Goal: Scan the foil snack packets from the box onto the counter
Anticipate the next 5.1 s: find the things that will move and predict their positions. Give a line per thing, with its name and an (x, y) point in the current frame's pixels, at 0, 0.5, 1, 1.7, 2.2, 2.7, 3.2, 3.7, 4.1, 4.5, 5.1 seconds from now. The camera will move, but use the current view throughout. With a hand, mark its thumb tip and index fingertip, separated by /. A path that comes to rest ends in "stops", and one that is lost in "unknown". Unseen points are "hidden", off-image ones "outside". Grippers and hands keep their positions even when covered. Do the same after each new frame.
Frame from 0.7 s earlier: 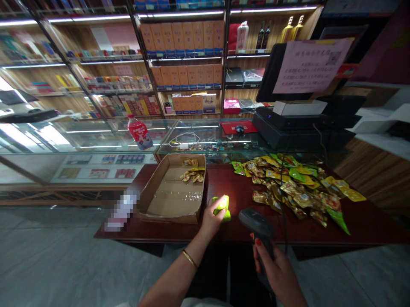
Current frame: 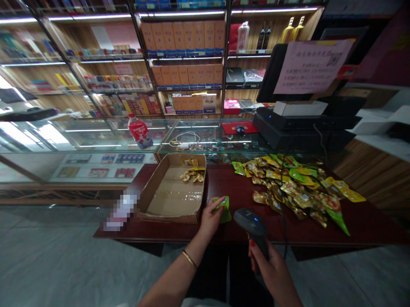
black handheld barcode scanner: (255, 232) (258, 230) (258, 213) (258, 206) (256, 207) (257, 209) (261, 211) (263, 230) (260, 227) (256, 223) (257, 206)
green foil snack packet: (224, 208) (224, 210) (252, 187) (296, 177) stops
yellow foil snack packet: (196, 170) (196, 170) (196, 170) (196, 170) (199, 165) (203, 160) (228, 203) (226, 205) (226, 205) (227, 205) (250, 180)
left hand: (224, 206)/(225, 197) (224, 207)/(222, 195) (248, 190)/(248, 178) (284, 163)/(291, 159) unknown
right hand: (251, 241)/(249, 250) (251, 236)/(249, 240) (254, 210)/(251, 214) (256, 209)/(252, 213) (253, 212)/(252, 218) (252, 213)/(253, 218) (254, 217)/(255, 223) (259, 240)/(260, 250) (257, 236)/(254, 249) (254, 231)/(250, 236) (255, 208)/(251, 208)

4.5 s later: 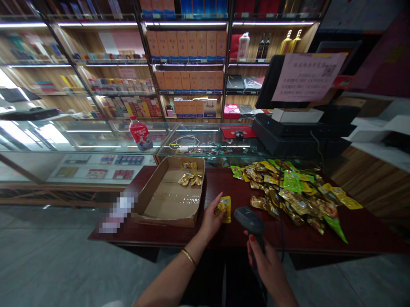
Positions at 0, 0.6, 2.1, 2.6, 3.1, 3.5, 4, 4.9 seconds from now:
black handheld barcode scanner: (253, 229) (254, 211) (257, 209) (259, 212) (259, 232) (257, 230) (255, 226) (251, 206)
yellow foil snack packet: (224, 209) (249, 185) hidden hidden hidden hidden hidden hidden
gold foil snack packet: (184, 180) (184, 180) hidden (223, 200) (223, 203) (223, 203) (223, 203) (241, 185)
left hand: (224, 211)/(221, 194) (245, 192)/(242, 178) unknown
right hand: (251, 236)/(246, 242) (252, 213)/(248, 213) (254, 215)/(252, 219) (253, 218)/(254, 221) (256, 241)/(255, 255) (255, 240)/(253, 255) (252, 236)/(251, 248) (248, 210)/(243, 209)

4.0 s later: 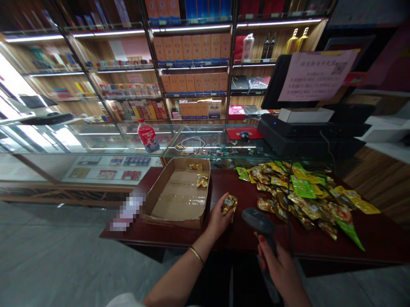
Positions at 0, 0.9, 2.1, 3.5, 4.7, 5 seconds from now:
black handheld barcode scanner: (263, 229) (259, 208) (260, 207) (260, 219) (259, 240) (260, 239)
gold foil snack packet: (229, 205) (252, 186) hidden hidden hidden hidden
gold foil snack packet: (202, 181) (202, 181) (202, 181) (226, 206) (233, 210) (233, 209)
left hand: (232, 211)/(228, 194) (247, 195)/(248, 186) (197, 170)/(196, 172) (227, 211)/(223, 192) (231, 217)/(233, 196) (231, 217)/(231, 196)
right hand: (260, 239)/(259, 251) (256, 212)/(251, 211) (257, 215)/(253, 217) (253, 228)/(254, 226) (256, 254)/(253, 265) (255, 255)/(253, 262)

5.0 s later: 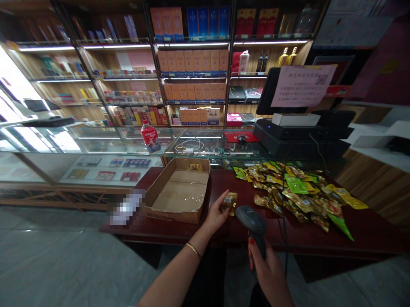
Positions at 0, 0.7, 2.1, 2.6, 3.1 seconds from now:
black handheld barcode scanner: (255, 228) (259, 204) (262, 205) (262, 206) (263, 212)
gold foil snack packet: (230, 203) (233, 181) hidden hidden hidden
gold and red foil snack packet: (196, 167) (196, 167) (197, 166) (206, 164) (226, 208)
left hand: (229, 211)/(228, 191) (231, 187)/(227, 174) (195, 168)/(199, 165) (203, 169)/(207, 163) (227, 215)/(230, 206)
right hand: (250, 241)/(249, 250) (259, 209)/(254, 214) (260, 212)/(257, 217) (260, 212)/(257, 217) (260, 220)/(259, 225)

